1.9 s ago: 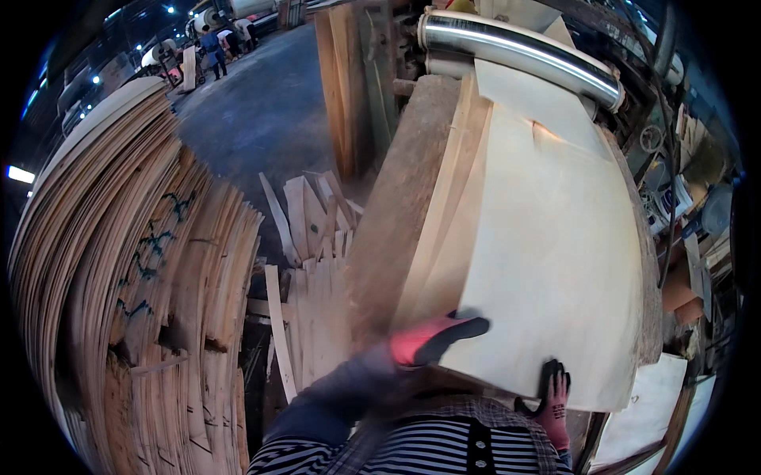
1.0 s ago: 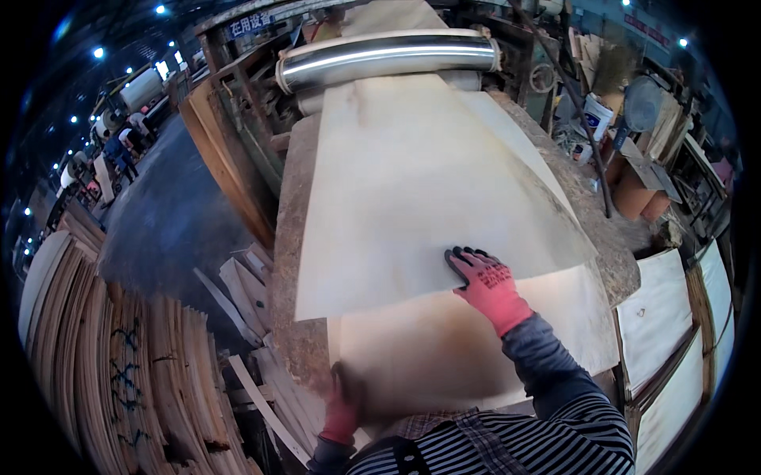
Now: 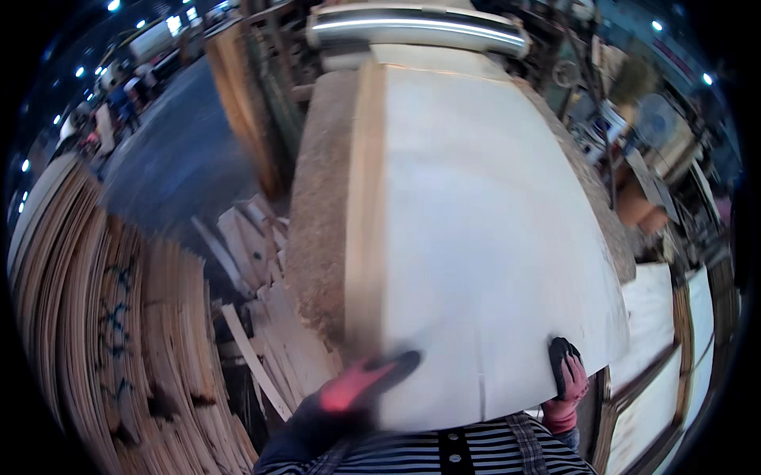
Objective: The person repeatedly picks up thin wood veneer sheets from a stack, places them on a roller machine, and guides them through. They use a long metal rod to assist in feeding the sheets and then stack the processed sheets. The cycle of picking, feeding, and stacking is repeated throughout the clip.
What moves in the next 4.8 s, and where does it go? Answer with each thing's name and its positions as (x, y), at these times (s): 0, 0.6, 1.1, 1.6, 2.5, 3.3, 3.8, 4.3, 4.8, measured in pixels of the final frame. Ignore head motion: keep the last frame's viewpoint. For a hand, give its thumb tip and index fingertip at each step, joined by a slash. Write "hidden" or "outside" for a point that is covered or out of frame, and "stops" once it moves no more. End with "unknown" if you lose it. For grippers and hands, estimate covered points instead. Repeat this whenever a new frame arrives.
pale wood veneer sheet: (487, 226) (512, 135) (454, 99) (454, 99) hidden hidden hidden hidden hidden
pale wood veneer sheet: hidden (483, 295) (483, 295) (481, 244) (473, 124) (448, 80) hidden hidden hidden
split wood veneer sheet: hidden hidden hidden (374, 268) (374, 268) (464, 246) (488, 157) (465, 114) (421, 98)
cream wood veneer sheet: hidden hidden hidden hidden hidden hidden (461, 328) (461, 328) (449, 232)
left hand: (379, 361)/(392, 355) (375, 309)/(359, 280) (366, 328)/(350, 306) (446, 382)/(424, 318) (390, 339)/(375, 316) (425, 353)/(432, 333) (356, 309)/(354, 295) (375, 347)/(339, 330) (360, 338)/(347, 316)
right hand: (538, 384)/(558, 360) (517, 250)/(518, 214) (474, 241)/(480, 199) (557, 354)/(568, 333) (477, 206)/(479, 177) (520, 379)/(533, 346) (506, 279)/(506, 244) (474, 184)/(479, 156) (489, 333)/(501, 291)

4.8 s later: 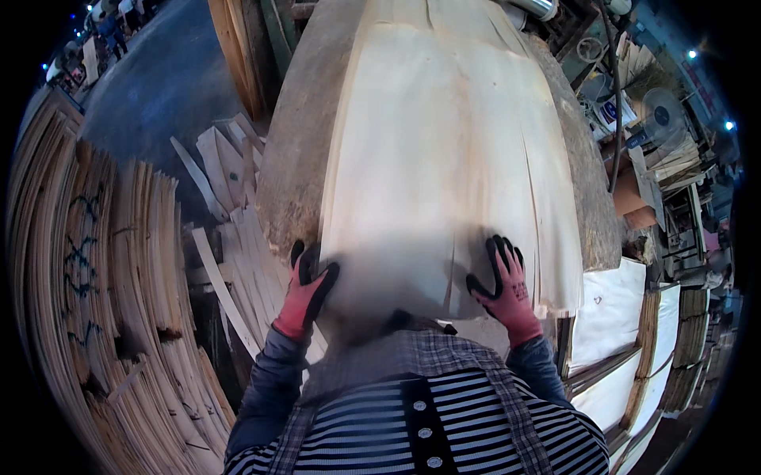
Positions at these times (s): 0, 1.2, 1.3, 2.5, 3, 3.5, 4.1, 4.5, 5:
cream wood veneer sheet: (446, 166) (470, 68) (469, 58) hidden hidden hidden hidden hidden hidden
cream wood veneer sheet: hidden (451, 188) (451, 188) (449, 103) (464, 48) (434, 24) hidden hidden hidden
knotty wood veneer sheet: hidden hidden hidden hidden (444, 164) (444, 164) (433, 123) (459, 86) (465, 51)
left hand: (331, 272)/(319, 245) (324, 278)/(327, 268) (329, 283)/(326, 272) (311, 259)/(309, 232) (336, 273)/(309, 245) (335, 268)/(316, 237) (328, 277)/(315, 213) (336, 261)/(312, 241) (311, 251)/(307, 236)
right hand: (473, 285)/(493, 242) (464, 131)/(475, 109) (479, 104)/(493, 89) (506, 299)/(517, 264) (460, 138)/(463, 109) (456, 275)/(469, 233) (522, 340)/(548, 298) (490, 228)/(505, 194) (458, 129)/(471, 103)

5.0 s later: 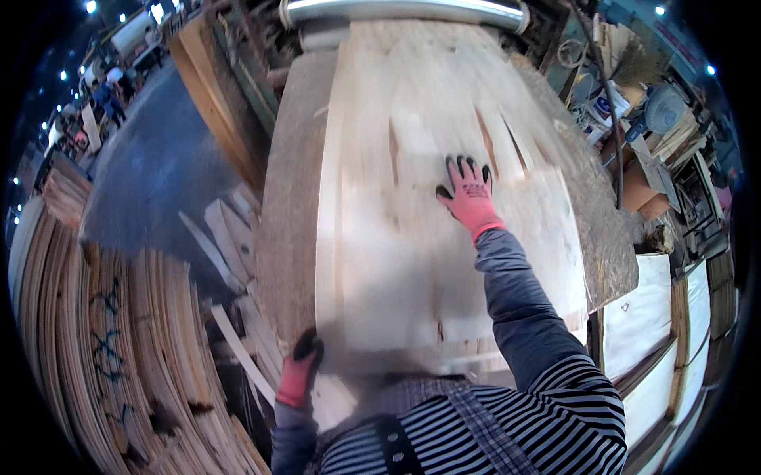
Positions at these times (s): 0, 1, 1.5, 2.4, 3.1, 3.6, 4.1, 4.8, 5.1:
whitish wood veneer sheet: (422, 273) (400, 251) (438, 129) (429, 60) hidden hidden hidden hidden hidden
brown-streaked veneer sheet: hidden hidden (427, 297) (448, 329) (448, 127) (400, 65) (400, 65) hidden hidden
two-tone wood veneer sheet: hidden hidden hidden hidden (423, 305) (435, 239) (443, 299) (428, 125) (430, 92)
left hand: (317, 347)/(312, 331) (340, 356)/(322, 334) (349, 351)/(322, 330) (317, 399)/(332, 377) (316, 364)/(306, 350) (325, 360)/(330, 343) (390, 460)/(400, 407) (342, 352)/(332, 336) (343, 346)/(336, 334)
right hand: (441, 200)/(449, 167) (474, 369)/(493, 324) (451, 236)/(449, 208) (485, 431)/(507, 400) (434, 231)/(438, 202) (437, 375)/(438, 325) (534, 411)/(545, 372) (441, 227)/(449, 194) (426, 261)/(434, 220)

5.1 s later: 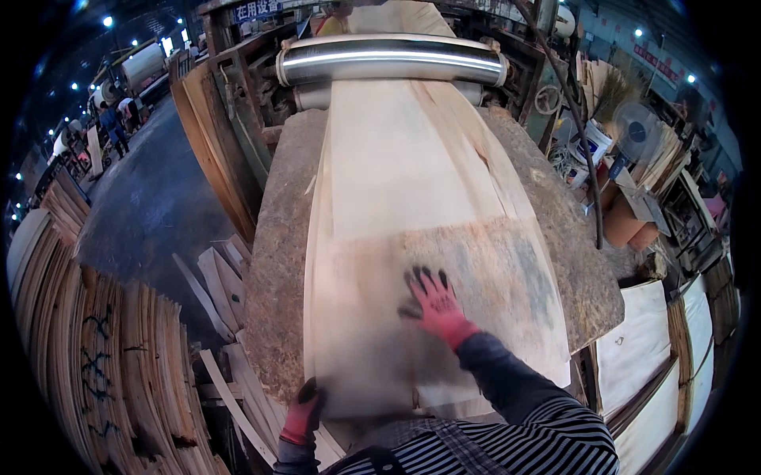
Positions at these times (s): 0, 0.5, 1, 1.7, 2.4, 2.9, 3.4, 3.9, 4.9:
grey-stained veneer sheet: (434, 303) (431, 291) (417, 252) (416, 155) (416, 155) hidden hidden hidden hidden
tan grained veneer sheet: hidden hidden hidden (426, 305) (408, 292) (418, 239) (441, 256) (411, 218) (411, 218)
long dark metal rod: (579, 125) (579, 125) (579, 125) (579, 125) (579, 125) (579, 125) (579, 125) (579, 125) (582, 145)
left hand: (323, 390)/(318, 378) (357, 425)/(368, 410) (318, 380)/(303, 364) (331, 377)/(311, 359) (287, 396)/(285, 371) (312, 387)/(293, 374) (304, 371)/(297, 348) (581, 359)/(589, 341) (604, 240)/(592, 234)
right hand: (405, 314)/(412, 276) (484, 418)/(494, 391) (432, 388)/(432, 356) (414, 343)/(423, 304) (445, 452)/(453, 418) (409, 372)/(411, 342) (435, 430)/(447, 406) (591, 430)/(608, 413) (642, 273)/(639, 259)

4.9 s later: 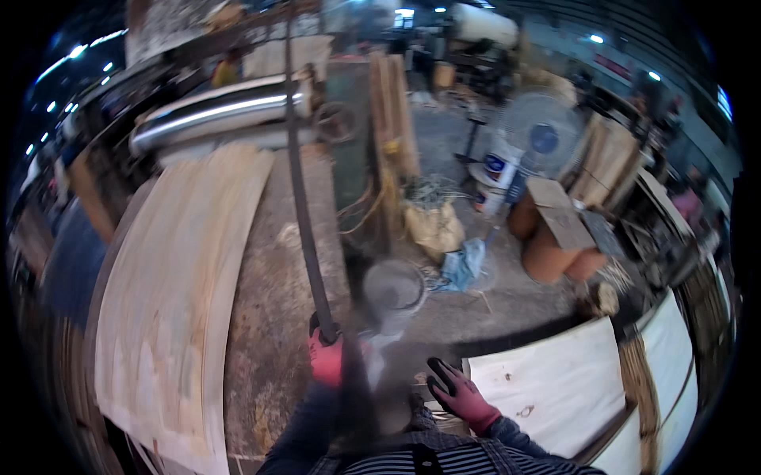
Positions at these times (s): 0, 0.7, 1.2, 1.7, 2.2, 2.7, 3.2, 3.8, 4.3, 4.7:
long dark metal rod: (297, 190) (266, 198) (229, 170) (235, 149) (230, 126) (249, 133) (266, 134) (260, 132) (247, 155) (239, 151)
left hand: (343, 332)/(322, 322) (372, 440)/(356, 432) (333, 381)/(326, 380) (308, 331)/(305, 332) (299, 327)/(300, 329) (303, 272)/(295, 272) (317, 250)/(304, 252) (316, 246)/(299, 247) (307, 265)/(303, 258) (301, 246)/(304, 255)
right hand: (431, 391)/(436, 362) (255, 189)/(237, 197) (222, 168)/(214, 181) (239, 173)/(232, 183) (231, 142)/(219, 150) (235, 93)/(229, 102) (244, 81)/(245, 82) (240, 76)/(239, 82) (228, 86)/(234, 84) (229, 91)/(237, 83)

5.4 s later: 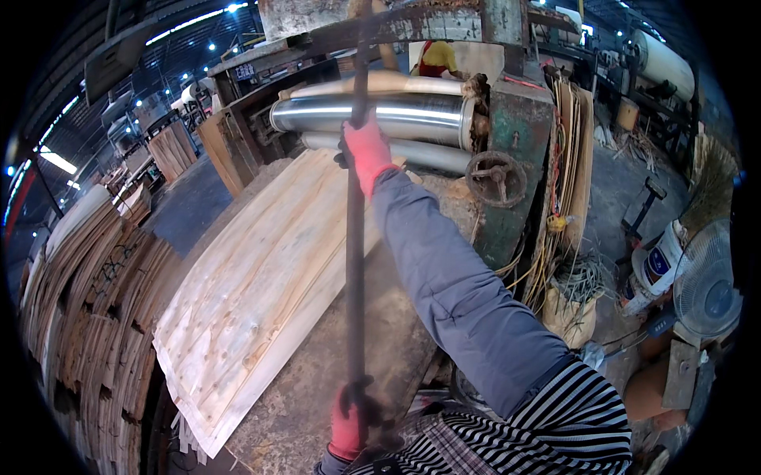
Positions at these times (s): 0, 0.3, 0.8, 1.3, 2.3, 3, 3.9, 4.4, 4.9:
long dark metal rod: (356, 202) (348, 205) (329, 208) (316, 235) (363, 276) (393, 283) hidden hidden hidden
left hand: (356, 391)/(366, 382) (354, 401)/(364, 393) (336, 428)/(354, 424) unknown
right hand: (343, 123)/(368, 112) (337, 137)/(362, 124) (316, 180)/(344, 159) (299, 232)/(330, 207) (344, 237)/(348, 234) (364, 386)/(358, 379) (171, 432)/(158, 416) unknown

